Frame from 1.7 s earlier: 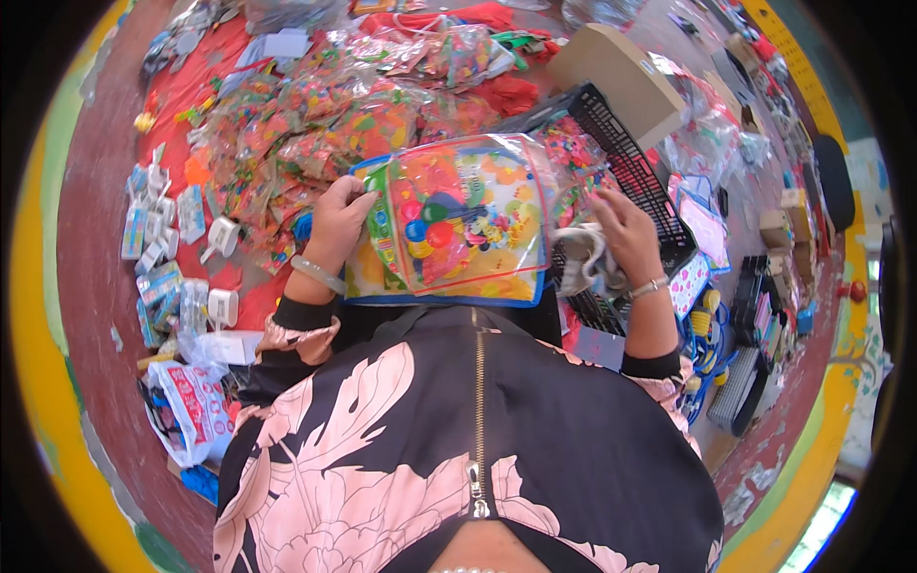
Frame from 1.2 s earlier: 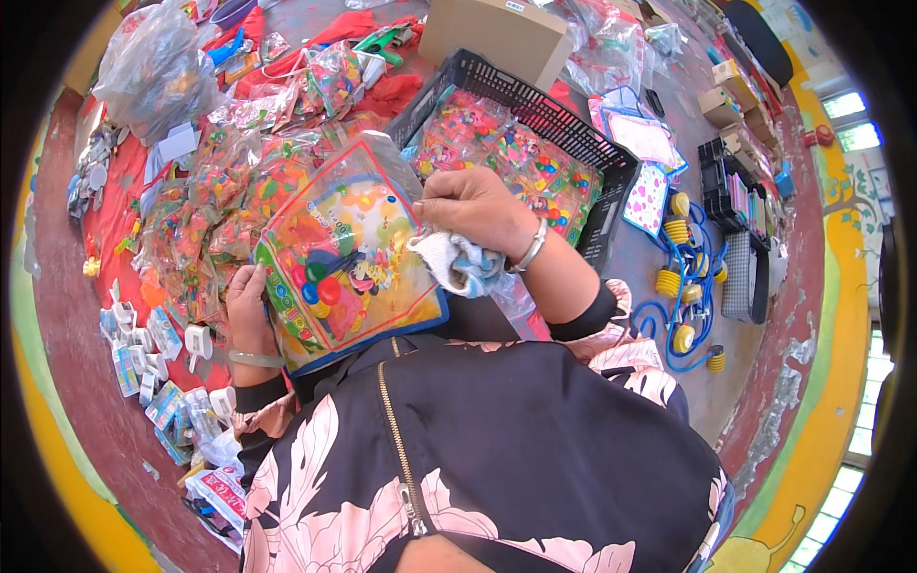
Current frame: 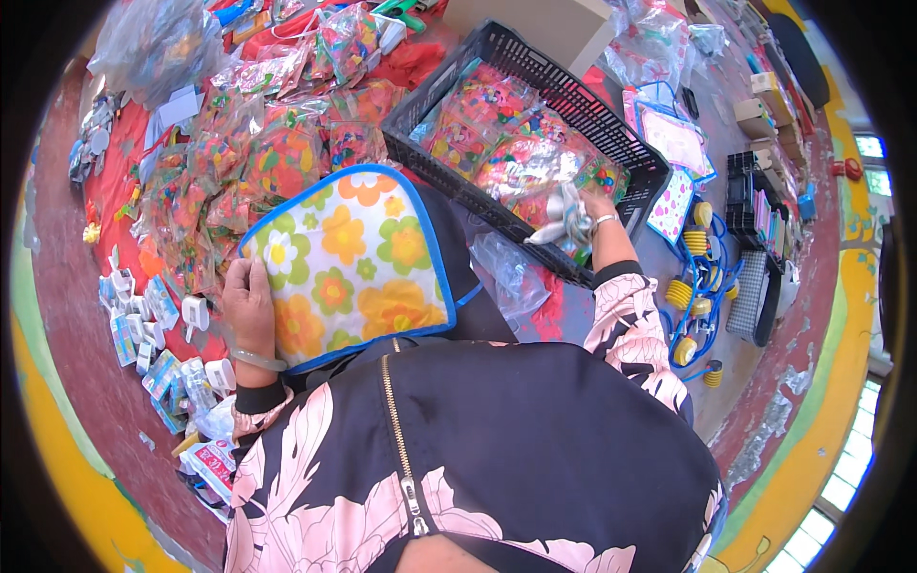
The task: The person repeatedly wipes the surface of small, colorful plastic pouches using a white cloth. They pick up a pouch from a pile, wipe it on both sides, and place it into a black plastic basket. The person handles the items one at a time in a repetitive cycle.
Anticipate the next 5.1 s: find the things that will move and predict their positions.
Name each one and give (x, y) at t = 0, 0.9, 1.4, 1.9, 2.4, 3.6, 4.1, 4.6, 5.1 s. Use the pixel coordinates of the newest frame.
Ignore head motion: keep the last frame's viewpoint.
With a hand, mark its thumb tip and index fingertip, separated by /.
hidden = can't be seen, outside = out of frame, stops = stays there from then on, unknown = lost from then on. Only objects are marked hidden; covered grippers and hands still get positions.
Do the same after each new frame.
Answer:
white cloth with blue stripes: (563, 218) (337, 255) (365, 233) (377, 217) (363, 231) (442, 291) (441, 285) (480, 309) (503, 297)
clear pouch full of multicolored balloons: hidden (279, 168) (279, 168) (284, 162) (220, 193) (267, 286) (259, 306) (284, 303) (317, 291)
left hand: (256, 260)/(261, 271) (250, 266)/(261, 269) (292, 223)/(297, 221) (316, 180)/(318, 182) (205, 205)/(197, 201) (231, 291)/(247, 242) (217, 324)/(203, 289) (225, 265)/(237, 266) (262, 251)/(261, 256)
right hand: (574, 187)/(573, 189) (362, 261)/(338, 250) (396, 247)/(372, 232) (400, 244)/(385, 231) (398, 243)/(369, 230) (411, 219)/(389, 212) (413, 216)/(387, 196) (438, 244)/(428, 245) (475, 233)/(486, 241)

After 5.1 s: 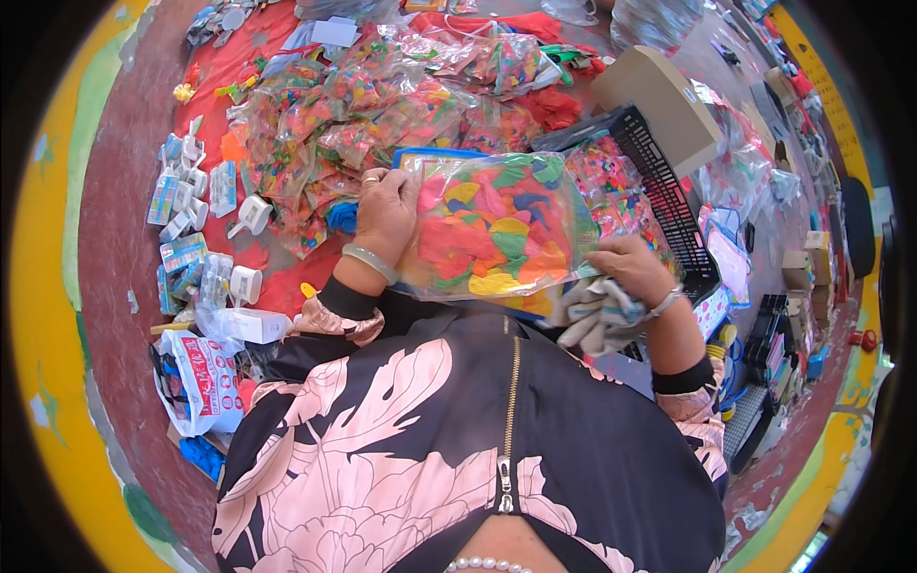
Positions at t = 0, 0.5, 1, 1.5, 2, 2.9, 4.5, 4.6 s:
white cloth with blue stripes: (599, 309) (447, 188) (531, 164) (610, 243) (596, 191) (680, 186) (446, 192) (470, 189)
clear pouch full of multicolored balloons: (490, 226) (501, 230) (491, 233) (507, 225) (499, 225) (511, 199) (502, 231) (502, 233)
left hand: (418, 177)/(409, 182) (410, 183)/(421, 188) (414, 186)/(413, 199) (421, 189)/(418, 195) (421, 194)/(416, 187) (370, 218)/(380, 217) (404, 259)/(405, 274) (404, 261)/(402, 277)
right hand: (601, 251)/(603, 262) (439, 252)/(427, 213) (517, 214)/(521, 175) (622, 251)/(620, 233) (555, 155)/(552, 140) (656, 275)/(644, 252) (458, 262)/(436, 235) (479, 258)/(455, 230)

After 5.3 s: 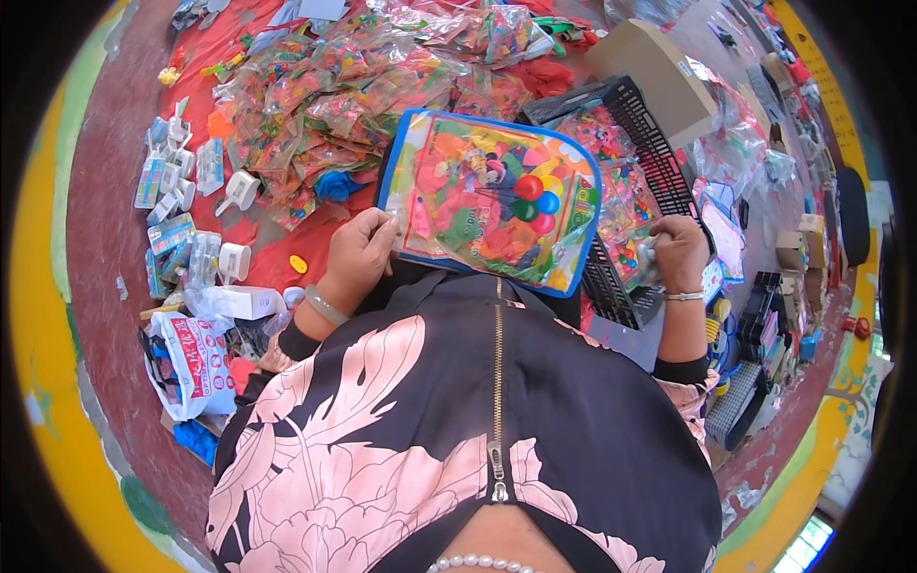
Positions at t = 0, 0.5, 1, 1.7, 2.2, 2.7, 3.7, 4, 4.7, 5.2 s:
white cloth with blue stripes: (649, 255) (649, 234) (731, 225) (667, 269) (667, 173) (520, 174) (551, 180) (561, 196) (524, 168) (601, 221)
clear pouch full of multicolored balloons: (490, 198) (539, 197) (682, 139) (640, 234) (641, 218) hidden hidden hidden hidden hidden
clear pouch of mostly red balloons: hidden hidden hidden hidden hidden hidden (399, 111) (407, 102) (363, 58) (422, 33)
left hand: (397, 221)/(398, 233) (533, 165)/(551, 151) (450, 170)/(450, 166) (444, 185)/(448, 179) (456, 189)/(456, 181) (368, 152)/(374, 164) (395, 121)/(388, 122) (403, 121)/(394, 121) (329, 61)/(329, 62) (299, 14)/outside
right hand: (663, 231)/(653, 227) (597, 139)/(574, 109) (741, 160)/(737, 163) (689, 256)/(690, 263) (690, 144)/(684, 144) (530, 203)/(521, 188) (544, 223)/(546, 195) (563, 229)/(560, 210) (538, 199)/(528, 181) (634, 146)/(561, 104)

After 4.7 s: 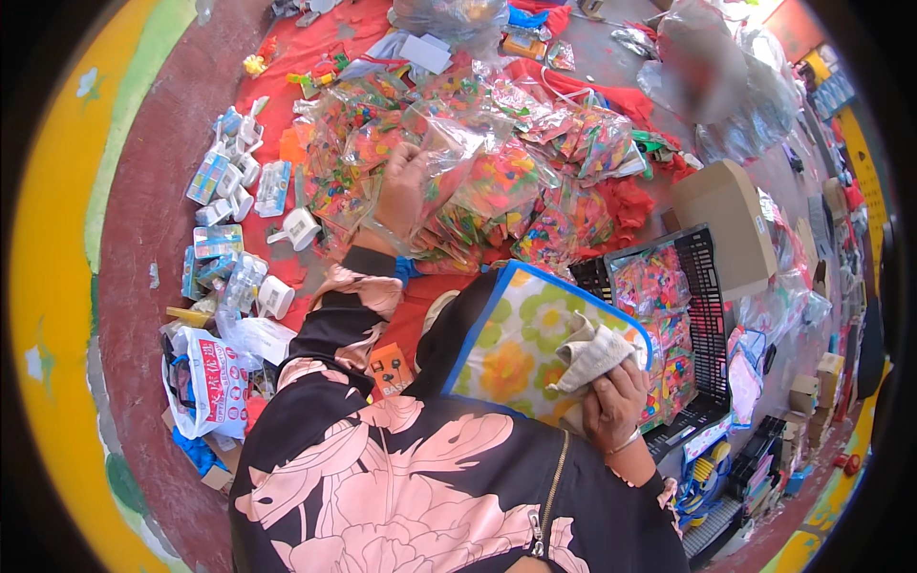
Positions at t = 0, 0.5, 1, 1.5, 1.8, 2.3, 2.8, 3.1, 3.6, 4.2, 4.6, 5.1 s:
white cloth with blue stripes: (592, 358) (633, 478) (642, 518) (694, 515) (668, 509) (676, 449) (654, 460) (630, 465) (596, 466) stops
clear pouch of mostly red balloons: (470, 169) (571, 300) (614, 409) (673, 379) (682, 372) (635, 340) (633, 330) (606, 347) (568, 362) (565, 365) (576, 380) (576, 379)
left hand: (433, 159)/(433, 160) (440, 227)/(495, 206) (556, 315)/(578, 312) (579, 297)/(614, 298) (608, 341)/(627, 337) (534, 323)/(549, 313) (531, 303)/(551, 293) (497, 302)/(509, 305) (483, 301)/(492, 305) (482, 307)/(489, 312) (485, 314)/(496, 320) (475, 307)/(485, 315)
right hand: (593, 390)/(591, 375) (687, 446)/(653, 362) (669, 472)/(663, 454) (752, 442)/(745, 417) (724, 446)/(718, 419) (721, 390)/(718, 377) (700, 415)/(698, 400) (665, 415)/(659, 407) (617, 427)/(611, 423) (614, 425)/(609, 428) (624, 452)/(620, 451) (631, 441)/(626, 443)

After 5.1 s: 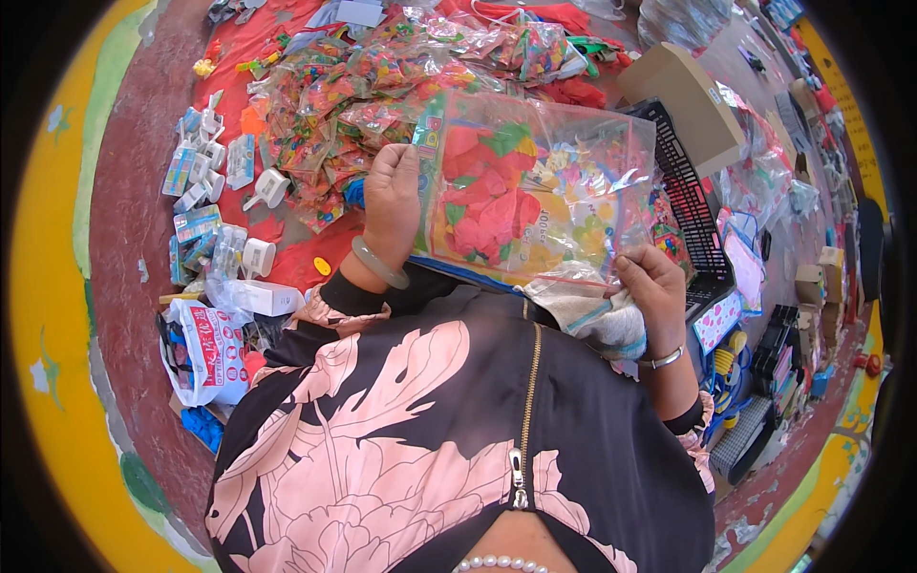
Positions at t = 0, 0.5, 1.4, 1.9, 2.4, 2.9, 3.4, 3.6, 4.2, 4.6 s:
white cloth with blue stripes: (590, 309) (718, 283) (529, 201) (627, 250) (614, 229) (708, 200) (641, 269) (559, 163) (496, 189) (571, 208)
clear pouch of mostly red balloons: (530, 193) (526, 212) (518, 211) (521, 214) (521, 204) (561, 152) (524, 213) (518, 207) (528, 210) (520, 204)
left hand: (411, 148)/(424, 156) (435, 166)/(432, 169) (435, 169)/(435, 174) (440, 173)/(436, 173) (449, 170)/(453, 148) (417, 142)/(438, 132) (426, 199)/(443, 202) (429, 198)/(446, 197) (432, 197)/(447, 199) (424, 198)/(442, 202)
right hand: (620, 261)/(615, 266) (759, 226)/(745, 215) (540, 206)/(542, 166) (664, 225)/(659, 209) (614, 177)/(614, 167) (723, 200)/(728, 186) (658, 253)/(654, 246) (574, 196)/(574, 168) (511, 201)/(509, 161) (593, 226)/(599, 191)

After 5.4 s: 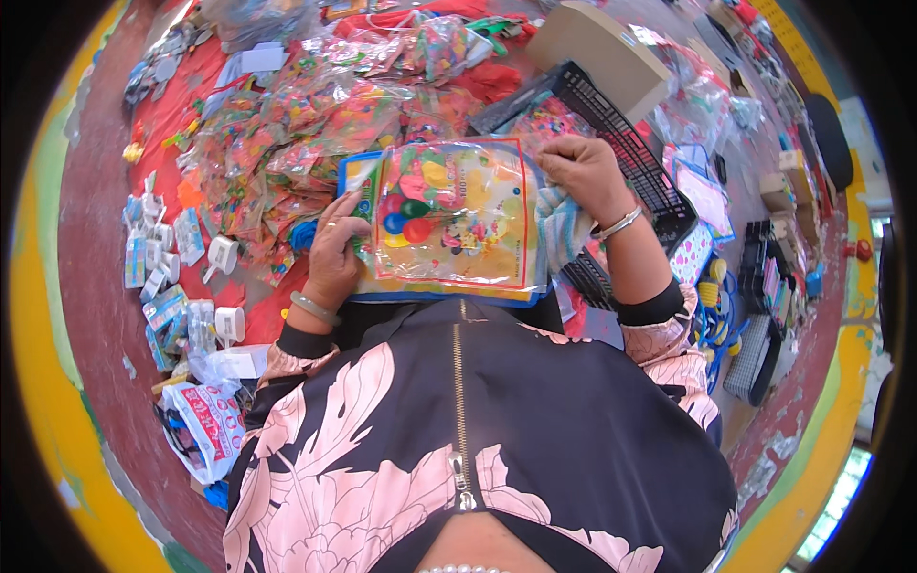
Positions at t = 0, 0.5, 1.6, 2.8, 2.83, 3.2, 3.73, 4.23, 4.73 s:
white cloth with blue stripes: (563, 229) (685, 212) (640, 245) (462, 187) (464, 188) (465, 185) (450, 192) (448, 204) (515, 198)
clear pouch of mostly red balloons: (451, 215) (615, 160) (585, 194) hidden hidden hidden hidden hidden hidden
clear pouch of pink and yellow balloons: hidden hidden hidden (303, 166) (304, 165) (307, 160) (316, 141) (270, 112) (310, 81)
left hand: (346, 235)/(365, 224) (344, 236)/(362, 210) (353, 230)/(366, 208) (340, 188)/(336, 169) (341, 186)/(337, 168) (334, 162)/(336, 148) (296, 136)/(298, 115) (255, 108)/(249, 111) (209, 67)/(241, 52)
right hand: (541, 158)/(540, 161) (688, 137)/(684, 139) (663, 211)/(661, 212) (488, 215)/(473, 197) (489, 215)/(475, 198) (485, 216)/(474, 198) (478, 207)/(464, 191) (471, 223)/(460, 196) (553, 186)/(553, 166)

